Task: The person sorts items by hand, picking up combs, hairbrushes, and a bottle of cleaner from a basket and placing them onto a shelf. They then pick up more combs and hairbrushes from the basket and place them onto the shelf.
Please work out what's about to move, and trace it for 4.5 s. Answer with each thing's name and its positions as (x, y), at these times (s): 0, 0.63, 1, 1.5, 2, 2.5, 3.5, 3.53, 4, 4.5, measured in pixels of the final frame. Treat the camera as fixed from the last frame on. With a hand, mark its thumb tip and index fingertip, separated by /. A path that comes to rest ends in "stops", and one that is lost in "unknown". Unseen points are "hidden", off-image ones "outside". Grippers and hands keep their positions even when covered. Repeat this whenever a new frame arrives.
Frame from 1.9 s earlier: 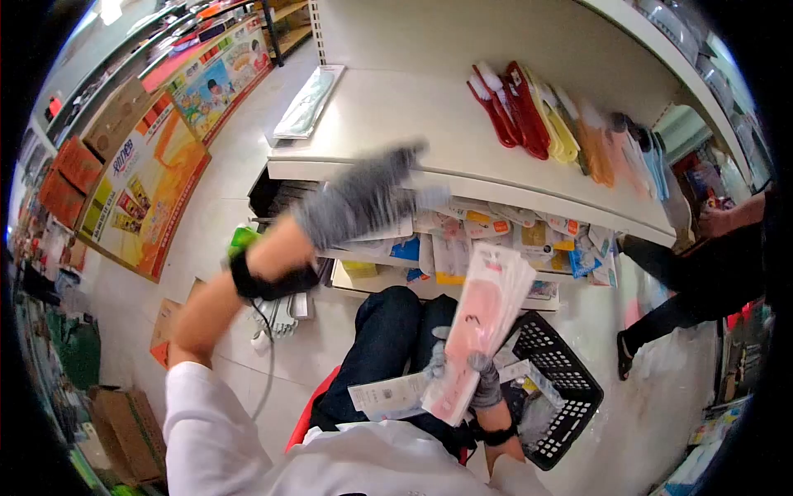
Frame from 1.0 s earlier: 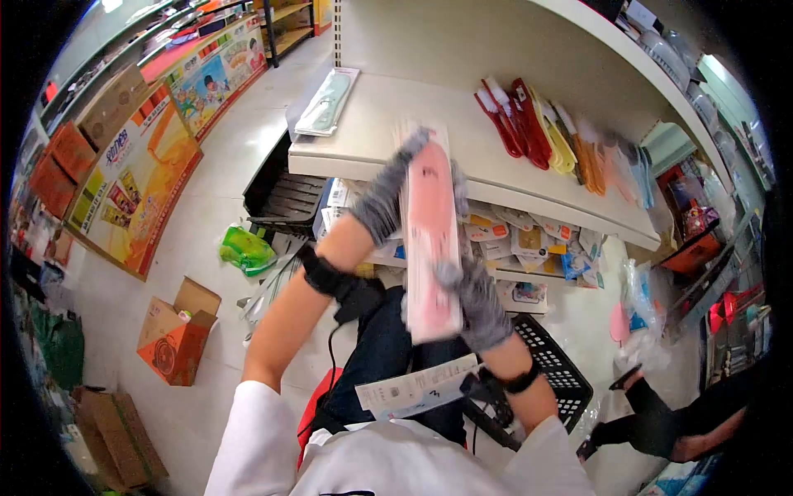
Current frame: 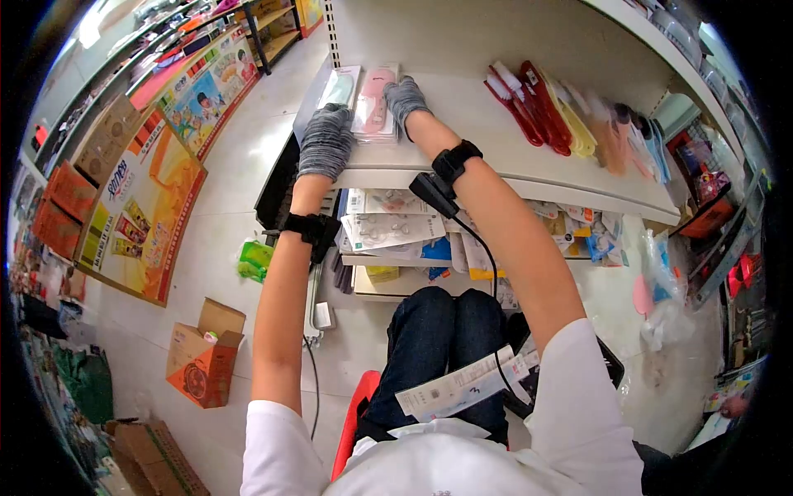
packaged light blue comb: (465, 386) (465, 386) (465, 386) (499, 390) (518, 380) (478, 357) (512, 362) (517, 359) (420, 330) (429, 322)
packaged light blue comb: hidden hidden (461, 373) (478, 377) (468, 347) (462, 338) hidden hidden hidden hidden
left hand: (343, 128)/(348, 115) (333, 122)/(343, 104) (406, 280)/(408, 263) (458, 393)/(455, 380) (455, 372)/(452, 353) (377, 346)/(387, 338) (491, 395)/(500, 380) (495, 391)/(500, 378) (437, 340)/(443, 328) (439, 329)/(444, 323)
right hand: (384, 82)/(400, 79) (418, 110)/(410, 103) (531, 336)/(535, 321) (514, 380)/(525, 366) (534, 363)/(533, 357) (511, 337)/(512, 332) (521, 352)/(527, 329) (525, 348)/(530, 326) (529, 326)/(539, 328) (548, 346)/(554, 335)

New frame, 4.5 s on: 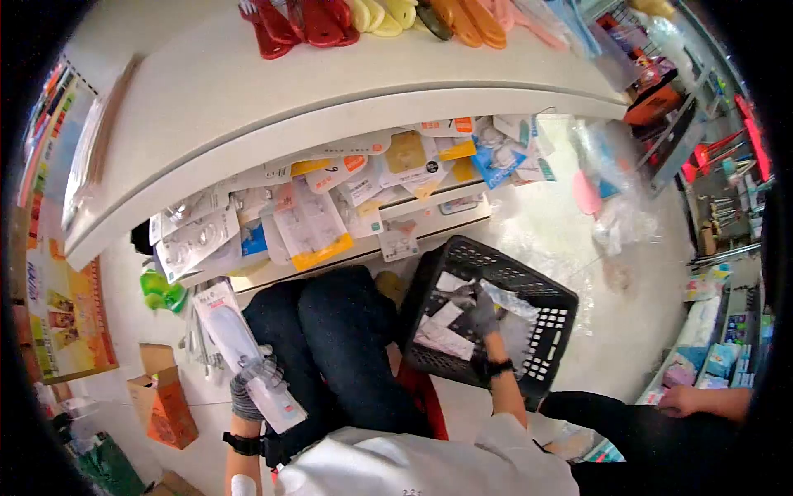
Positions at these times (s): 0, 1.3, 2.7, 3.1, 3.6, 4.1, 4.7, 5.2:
packaged light blue comb: (248, 355) (245, 357) (287, 328) (279, 340) (278, 352) (141, 351) (207, 353) (221, 347)
packaged pale green comb: hidden hidden (452, 301) (437, 322) (324, 382) (172, 343) (45, 192) (68, 169)
left hand: (251, 370)/(267, 350) (242, 372)/(256, 341) (296, 348)/(312, 316) (275, 367)/(301, 330) (273, 371)/(303, 347) (175, 380)/(175, 347) (226, 370)/(229, 352) (244, 365)/(242, 349)
right hand: (461, 305)/(466, 289) (360, 383)/(362, 345) (450, 307)/(454, 305) (454, 309)/(447, 295) (320, 365)/(291, 353) (217, 435)/(235, 422) (32, 206)/(42, 219) (53, 189)/(56, 194)

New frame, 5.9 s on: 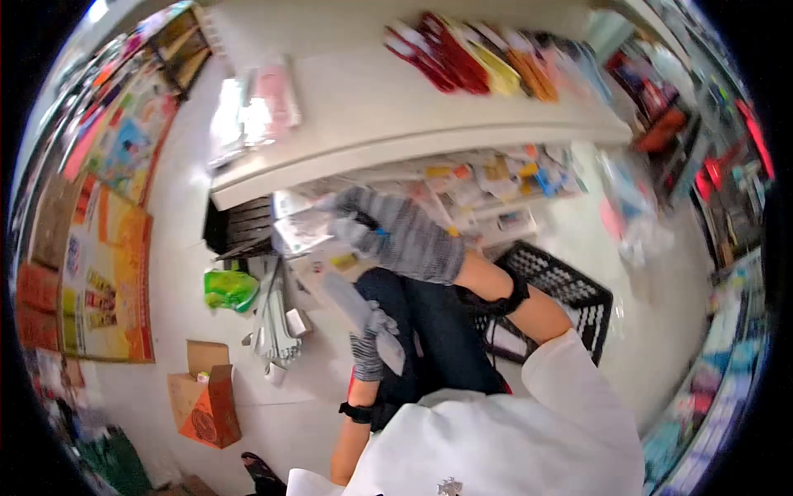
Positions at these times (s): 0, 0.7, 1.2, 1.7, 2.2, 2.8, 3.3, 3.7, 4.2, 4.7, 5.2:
packaged light blue comb: (363, 320) (383, 299) (382, 298) (403, 301) (391, 314) (404, 313) (414, 313) (405, 307) (419, 306) (409, 320) (416, 310)
packaged pink comb: hidden (490, 332) (512, 316) (517, 292) (518, 331) (500, 332) stops
packaged pale green comb: hidden (517, 292) (517, 292) (517, 292) (517, 292) (517, 292) (517, 292) (517, 292) (517, 292) (526, 296) (536, 297)
left hand: (382, 317)/(375, 305) (393, 308)/(392, 294) (388, 303)/(388, 292) (414, 318)/(425, 298) (404, 326)/(405, 313) (408, 312)/(404, 306) (418, 307)/(413, 302) (409, 308)/(418, 298) (419, 309)/(427, 299) (404, 305)/(405, 298) (412, 311)/(417, 299)
right hand: (344, 230)/(329, 202) (498, 341)/(501, 338) (516, 317)/(519, 315) (553, 321)/(551, 311) (536, 335)/(541, 326) (514, 300)/(520, 288) (518, 297)/(519, 292) (529, 316)/(533, 294) (510, 316)/(517, 295) (511, 285)/(512, 283) (534, 324)/(532, 321)

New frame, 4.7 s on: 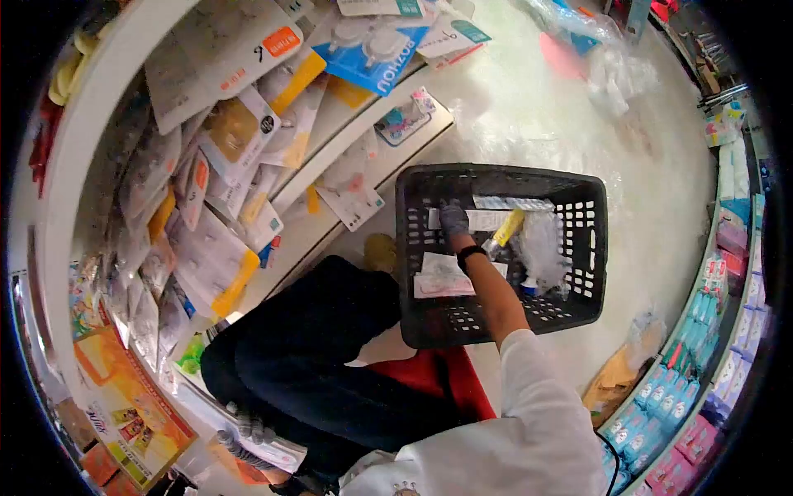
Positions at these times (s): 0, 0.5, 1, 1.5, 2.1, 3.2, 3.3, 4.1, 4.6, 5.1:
packaged light blue comb: (242, 432) (234, 429) (249, 438) (245, 429) (246, 410) (257, 405) (270, 416) (293, 409) (281, 406) (277, 404)
packaged pale green comb: (471, 219) (454, 270) (397, 362) (487, 284) (463, 264) stops
packaged light blue comb: (513, 203) (513, 203) (513, 203) (513, 203) (513, 203) (467, 363) (460, 436) (258, 413) hidden hidden
crumpled clear plastic bag: (541, 248) (541, 248) (541, 248) (541, 248) (541, 248) (541, 248) (541, 248) (534, 255) (495, 216) (444, 219)
left hand: (221, 427)/(234, 397) (223, 442)/(236, 405) (239, 449)/(274, 414) (242, 440)/(267, 406) (251, 430)/(268, 403) (268, 428)/(296, 388) (297, 462)/(324, 403) (318, 445)/(352, 405) (292, 426)/(321, 389) (292, 429)/(319, 393)
right hand: (443, 214)/(444, 209) (464, 317)/(459, 315) (427, 426)/(409, 421) (491, 297)/(493, 274) (451, 223)/(457, 216) (555, 354)/(553, 324) (551, 393)/(539, 375) (531, 233)/(538, 220) (462, 242)/(466, 229) (488, 224)/(486, 216)

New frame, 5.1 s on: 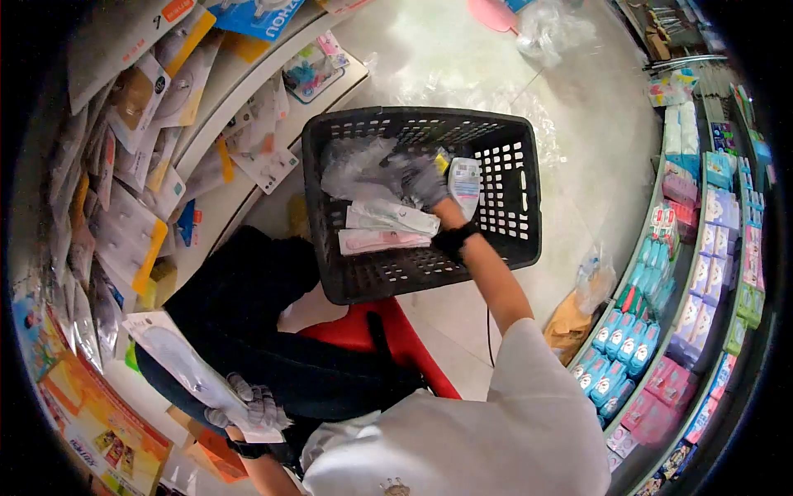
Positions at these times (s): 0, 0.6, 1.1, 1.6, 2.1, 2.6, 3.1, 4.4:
packaged light blue comb: (201, 377) (197, 377) (204, 369) (197, 421) (172, 461) (186, 458) (191, 454) (190, 438)
white spray bottle with blue nozzle: (463, 187) (456, 190) (481, 178) (254, 333) (188, 393) (156, 438) (249, 391) (203, 464)
left hand: (218, 403)/(241, 361) (214, 399)/(239, 358) (211, 409)/(240, 363) (208, 462)/(234, 407) (193, 487)/(190, 447) (188, 471)/(187, 438) (192, 466)/(190, 437) (191, 452)/(192, 419)
right hand: (403, 168)/(402, 160) (439, 211)/(446, 209) (481, 201)/(450, 199) (376, 339)/(320, 316) (283, 372)/(245, 347) (212, 447)/(212, 411) (229, 370)/(222, 346) (220, 477)/(217, 460)

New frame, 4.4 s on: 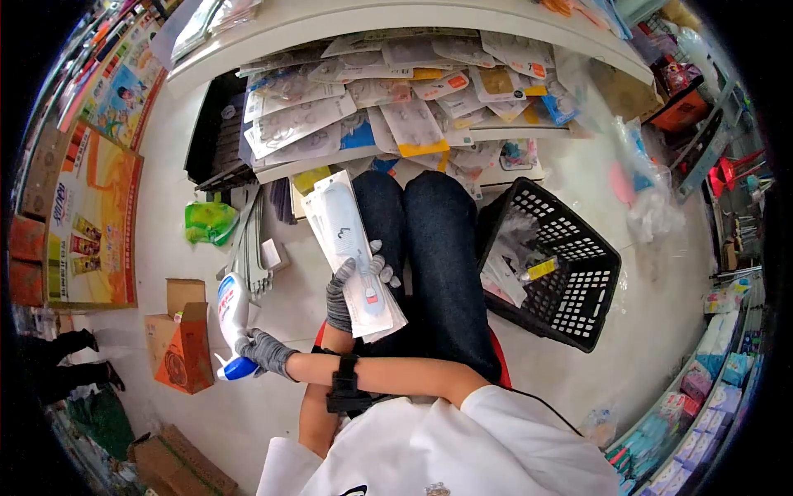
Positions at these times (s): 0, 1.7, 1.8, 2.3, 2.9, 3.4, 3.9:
packaged light blue comb: (356, 254) (370, 244) (371, 240) (375, 241) (381, 242) (376, 251) (376, 247)
white spray bottle with blue nozzle: (233, 320) hidden hidden hidden hidden hidden (315, 302)
yellow carded item in clear wrapper: (540, 269) (540, 269) (541, 266) (545, 266) (562, 251) (563, 268) (538, 280)
left hand: (345, 263)/(378, 244) (354, 249)/(376, 238) (355, 248)/(379, 235) unknown
right hand: (233, 347)/(240, 334) (528, 283)/(531, 281) (524, 288)/(524, 281) (536, 277)/(532, 271) (571, 265)/(572, 255) (588, 252)/(588, 253) (575, 236)/(571, 231)

